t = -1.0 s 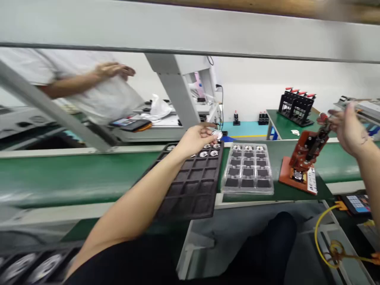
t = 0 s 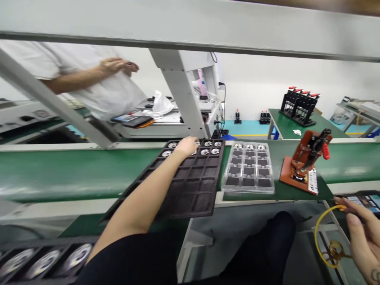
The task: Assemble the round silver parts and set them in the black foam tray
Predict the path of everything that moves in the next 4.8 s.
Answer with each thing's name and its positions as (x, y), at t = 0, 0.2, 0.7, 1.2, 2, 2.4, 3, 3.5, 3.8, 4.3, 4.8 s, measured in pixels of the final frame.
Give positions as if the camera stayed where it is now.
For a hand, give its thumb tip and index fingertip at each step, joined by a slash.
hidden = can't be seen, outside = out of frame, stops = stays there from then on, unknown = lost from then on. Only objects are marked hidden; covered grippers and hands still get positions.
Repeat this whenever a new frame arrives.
round silver watch case: (261, 147) (261, 147) (269, 144) outside hidden hidden outside outside stops
left hand: (213, 143)/(213, 141) (247, 144)/(247, 144) (272, 146)/(270, 146) (377, 243)/outside outside outside outside outside outside outside outside
right hand: (345, 221)/(340, 205) (339, 227)/(333, 215) (365, 272)/(357, 258) (373, 253)/(378, 230) unknown

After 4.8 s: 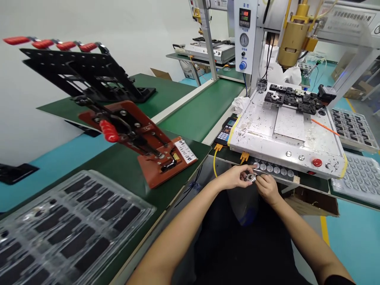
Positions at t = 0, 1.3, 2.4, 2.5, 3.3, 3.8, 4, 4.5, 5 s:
round silver watch case: (251, 177) (249, 187) (243, 189) (243, 189) (245, 188) (245, 190) (244, 190) (245, 189) (247, 190)
silver case back disc: hidden (270, 188) (263, 190) (263, 190) (265, 186) (271, 195) (273, 197) (273, 196) (262, 191)
left hand: (250, 185)/(251, 176) (252, 189)/(256, 178) (250, 190)/(255, 180) (250, 191)/(256, 180) (254, 196)/(255, 180) (257, 203)/(256, 182) (255, 202)/(256, 184) (255, 199)/(257, 184) (251, 188)/(257, 182)
right hand: (255, 181)/(251, 181) (272, 183)/(274, 191) (265, 186)/(268, 194) (265, 185)/(268, 193) (268, 183)/(270, 191) (275, 192)/(277, 198) (277, 192)/(278, 199) (277, 193)/(278, 199) (266, 186)/(268, 194)

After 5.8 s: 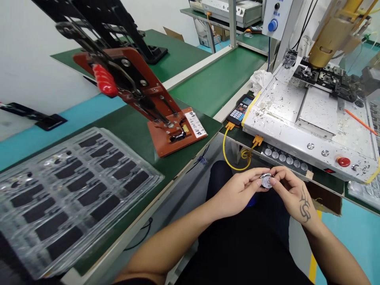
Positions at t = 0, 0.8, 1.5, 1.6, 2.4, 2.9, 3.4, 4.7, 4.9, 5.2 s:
round silver watch case: hidden hidden hidden hidden (173, 134) (173, 134) (173, 134) hidden hidden outside
round silver watch case: (266, 181) (266, 180) (261, 170) (261, 171) (241, 163) (232, 140) (200, 126) (165, 139) stops
silver case back disc: (267, 181) (266, 179) (261, 170) (261, 171) (242, 162) (235, 139) (202, 126) hidden hidden hidden
red toggle press handle: (105, 81) (105, 81) (105, 81) (105, 81) (105, 81) (105, 81) (105, 81) (105, 81) (71, 77) hidden
left hand: (267, 181)/(274, 171) (266, 186)/(271, 173) (263, 174)/(261, 169) (263, 176)/(261, 170) (241, 161)/(240, 156) outside/(59, 48) (147, 119)/(144, 125) unknown
right hand: (271, 179)/(273, 185) (270, 179)/(275, 187) (264, 170)/(263, 170) (263, 171)/(262, 170) (246, 169)/(236, 154) (233, 148)/(230, 130) (202, 134)/(199, 126) (126, 12)/(149, 44) unknown

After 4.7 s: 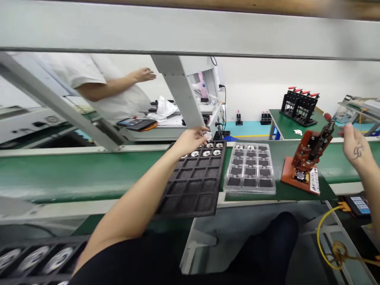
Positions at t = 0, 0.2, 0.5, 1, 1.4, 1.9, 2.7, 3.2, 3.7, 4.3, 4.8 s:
round silver watch case: (208, 136) (208, 144) (215, 160) (217, 154) (217, 154) (217, 154) hidden hidden hidden hidden hidden
round silver watch case: (251, 147) (251, 147) (251, 147) (251, 147) (263, 145) outside hidden outside outside outside outside
red toggle press handle: (328, 118) (328, 126) (328, 149) (324, 148) stops
left hand: (212, 138)/(210, 133) (211, 147)/(208, 145) (218, 162)/(216, 163) (250, 146)/(249, 145) (267, 149)/(264, 148) outside outside outside outside outside outside

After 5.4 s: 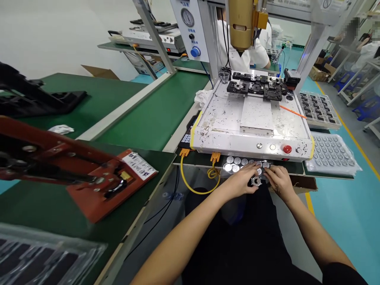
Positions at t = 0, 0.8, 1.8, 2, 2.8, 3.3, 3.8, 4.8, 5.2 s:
round silver watch case: (256, 181) (259, 174) (224, 192) (222, 192) (222, 196) (224, 196) (225, 193) (206, 198) (184, 212)
silver case back disc: hidden (279, 175) (250, 186) (249, 185) (234, 192) (235, 192) (234, 189) (220, 191) (207, 195)
left hand: (256, 188)/(260, 180) (259, 180)/(261, 170) (229, 188)/(237, 177) (227, 189)/(236, 178) (228, 192)/(237, 179) (230, 193)/(239, 180) (233, 196)/(235, 176) (221, 195)/(225, 190) (209, 195)/(213, 191)
right hand: (267, 174)/(263, 170) (280, 174)/(278, 171) (251, 182)/(255, 188) (251, 181)/(256, 187) (238, 188)/(243, 194) (238, 188)/(244, 194) (236, 190)/(235, 186) (222, 196)/(224, 190) (214, 200)/(198, 190)

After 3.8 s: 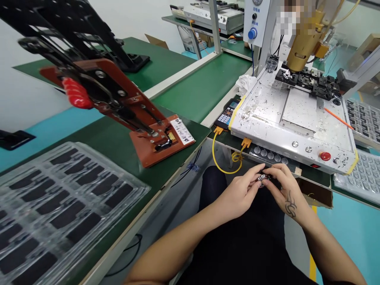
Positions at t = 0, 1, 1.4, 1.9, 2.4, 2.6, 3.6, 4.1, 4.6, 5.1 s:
round silver watch case: (263, 177) (251, 176) (237, 181) (201, 172) (159, 145) (154, 141) (126, 148) (114, 161) stops
round silver watch case: hidden (160, 142) (160, 142) (160, 142) (160, 142) (156, 141) hidden hidden outside hidden
silver case back disc: (263, 177) (253, 174) (243, 174) (230, 150) (194, 136) (184, 135) hidden hidden hidden hidden
red toggle press handle: (77, 93) (77, 93) (77, 93) (77, 93) (77, 93) (77, 93) (77, 93) hidden (1, 93) (74, 92)
left hand: (262, 183)/(266, 165) (256, 178)/(257, 175) (245, 175)/(248, 173) (124, 95)/(103, 125) outside (141, 142)/(141, 143) unknown
right hand: (265, 179)/(264, 175) (255, 180)/(255, 175) (247, 181)/(237, 167) (230, 160)/(228, 143) (192, 143)/(193, 132) (184, 142)/(183, 132) (163, 144)/(161, 139) unknown

